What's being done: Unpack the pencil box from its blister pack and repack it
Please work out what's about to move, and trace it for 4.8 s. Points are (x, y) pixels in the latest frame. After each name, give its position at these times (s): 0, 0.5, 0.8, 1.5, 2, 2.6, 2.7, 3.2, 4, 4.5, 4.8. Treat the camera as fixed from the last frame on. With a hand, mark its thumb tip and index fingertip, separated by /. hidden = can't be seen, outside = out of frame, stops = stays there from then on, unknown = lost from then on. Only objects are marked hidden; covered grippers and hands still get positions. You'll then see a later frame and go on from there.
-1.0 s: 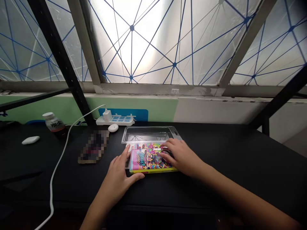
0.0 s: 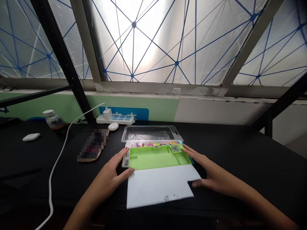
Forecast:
green cartoon pencil box: (160, 160) (159, 158) (160, 145) (153, 134) (145, 131) (146, 133) (146, 135) (149, 138) (149, 139) (157, 142) (159, 143)
printed cardboard backing card: (146, 145) (146, 145) (146, 145) (146, 145) (162, 158) (167, 174) (174, 165) (190, 145) (204, 144) (194, 148) (195, 149)
clear plastic blister tray: (152, 134) (152, 134) (152, 134) (153, 133) (146, 131) (147, 134) (147, 136) (151, 140) (152, 140) (159, 143) (158, 143)
left hand: (132, 166)/(128, 148) (126, 161)/(126, 147) (136, 153)/(131, 135) (146, 131)/(141, 124) (143, 129)/(140, 124) (144, 131)/(143, 125) (145, 132)/(144, 126) (147, 136)/(148, 129) (147, 135)/(148, 129) (161, 135)/(161, 131) (145, 121)/(148, 123)
right hand: (192, 185)/(183, 150) (187, 166)/(184, 148) (186, 152)/(184, 137) (168, 144)/(164, 136) (167, 166)/(159, 153) (168, 151)/(176, 151) (174, 145)/(183, 147) (185, 134)/(186, 137) (187, 133)/(192, 136) (178, 136)/(183, 140) (185, 141)/(185, 139)

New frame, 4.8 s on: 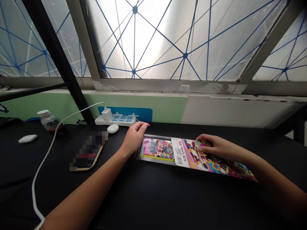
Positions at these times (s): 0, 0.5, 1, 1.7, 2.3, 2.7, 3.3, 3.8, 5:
green cartoon pencil box: (164, 150) hidden hidden (170, 148) (169, 146) (169, 144) hidden hidden (149, 139)
printed cardboard backing card: (209, 158) (177, 151) (173, 150) (172, 161) (172, 133) (169, 139) (163, 147) (178, 146) (218, 137)
clear plastic blister tray: (164, 152) (134, 150) (150, 149) (173, 148) (170, 146) (168, 145) hidden hidden (150, 141)
left hand: (147, 123)/(151, 126) (132, 118)/(145, 123) (157, 140)/(153, 131) (163, 156)/(157, 143) (162, 158)/(164, 131) (160, 149)/(158, 138) (166, 165)/(160, 134) (163, 159)/(159, 133) (147, 138)/(150, 131)
right hand: (196, 147)/(195, 144) (161, 144)/(163, 138) (180, 143)/(182, 136) (191, 162)/(184, 160) (183, 156)/(182, 134) (183, 149)/(179, 137) (173, 162)/(166, 144) (186, 156)/(180, 143) (204, 141)/(185, 135)

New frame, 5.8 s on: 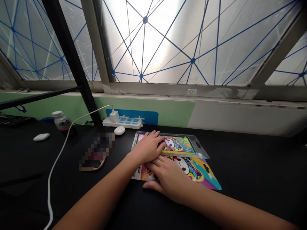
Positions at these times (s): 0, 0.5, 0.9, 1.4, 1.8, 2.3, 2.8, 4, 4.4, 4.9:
green cartoon pencil box: (168, 144) (166, 144) (167, 144) (174, 159) (177, 182) (180, 184) (180, 178) (171, 172) (173, 172) (174, 172)
left hand: (164, 144)/(165, 138) (160, 142)/(158, 136) (161, 141)/(156, 134) (157, 161)/(158, 152) (145, 196)/(147, 162) (144, 190)/(142, 153) (145, 174)/(146, 162) (145, 180)/(143, 152) (136, 193)/(139, 157) (128, 162)/(137, 152)
right hand: (142, 185)/(142, 164) (175, 146)/(175, 139) (176, 148)/(178, 139) (205, 166)/(199, 155) (206, 207)/(201, 180) (213, 156)/(210, 156) (217, 190)/(211, 171) (181, 174)/(184, 168) outside/(203, 201) (220, 183)/(211, 170)

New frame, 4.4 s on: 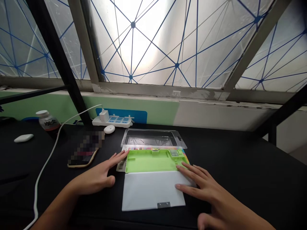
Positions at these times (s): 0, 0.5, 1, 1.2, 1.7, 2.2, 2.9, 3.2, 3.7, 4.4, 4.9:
green cartoon pencil box: (156, 162) (157, 162) (158, 138) (154, 131) (153, 138) (145, 136) (142, 135) (141, 139) (146, 145) (146, 145) (152, 148)
printed cardboard backing card: (122, 161) (122, 161) (122, 161) (122, 161) (154, 159) (151, 157) (164, 174) (185, 149) (188, 152) (203, 151) (191, 156)
clear plastic blister tray: (153, 139) (153, 139) (153, 139) (153, 139) (156, 137) (146, 136) (145, 135) (143, 140) (147, 145) (148, 146) (152, 149)
left hand: (123, 181)/(128, 152) (116, 155)/(126, 147) (139, 141)/(133, 126) (141, 131)/(137, 123) (153, 136)/(147, 125) (142, 135)/(137, 127) (140, 135)/(138, 127) (141, 135)/(139, 131) (150, 144)/(147, 136) (150, 145)/(147, 139) (160, 145)/(159, 138)
right hand: (197, 228)/(178, 183) (193, 169)/(188, 159) (183, 153)/(184, 135) (174, 140)/(173, 129) (163, 164)/(158, 150) (167, 162)/(161, 164) (175, 152)/(183, 153) (189, 141)/(193, 145) (176, 141)/(179, 146) (190, 140)/(191, 142) (175, 143)/(179, 147)

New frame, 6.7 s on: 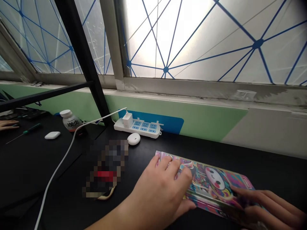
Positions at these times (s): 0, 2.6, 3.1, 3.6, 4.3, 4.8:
green cartoon pencil box: (202, 187) (178, 166) (194, 179) (198, 173) (196, 169) (197, 166)
printed cardboard backing card: (216, 169) (247, 195) (244, 223) outside (157, 178) (157, 178)
clear plastic blister tray: (203, 188) (177, 167) (199, 185) (207, 179) (203, 168) (203, 168)
left hand: (198, 210)/(188, 174) (212, 226)/(193, 162) (192, 196)/(181, 160) (189, 175)/(183, 159) (190, 170)/(183, 154) (181, 164)/(176, 143)

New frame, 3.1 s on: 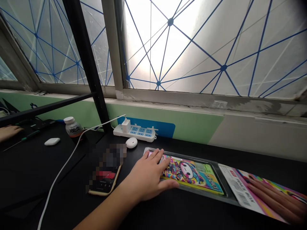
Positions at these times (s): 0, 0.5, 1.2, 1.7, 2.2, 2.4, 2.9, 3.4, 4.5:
green cartoon pencil box: (182, 172) (186, 169) (185, 166) (186, 163) (202, 207) (200, 212) (205, 216) (201, 209) (201, 211)
printed cardboard backing card: (220, 204) outside (152, 175) stops
clear plastic blister tray: (185, 174) (192, 171) (189, 163) stops
left hand: (180, 185)/(173, 159) (178, 170)/(174, 158) (179, 166)/(174, 154) (172, 161)/(168, 144) (161, 210)/(172, 189) (163, 218)/(164, 183) (161, 218)/(155, 174) unknown

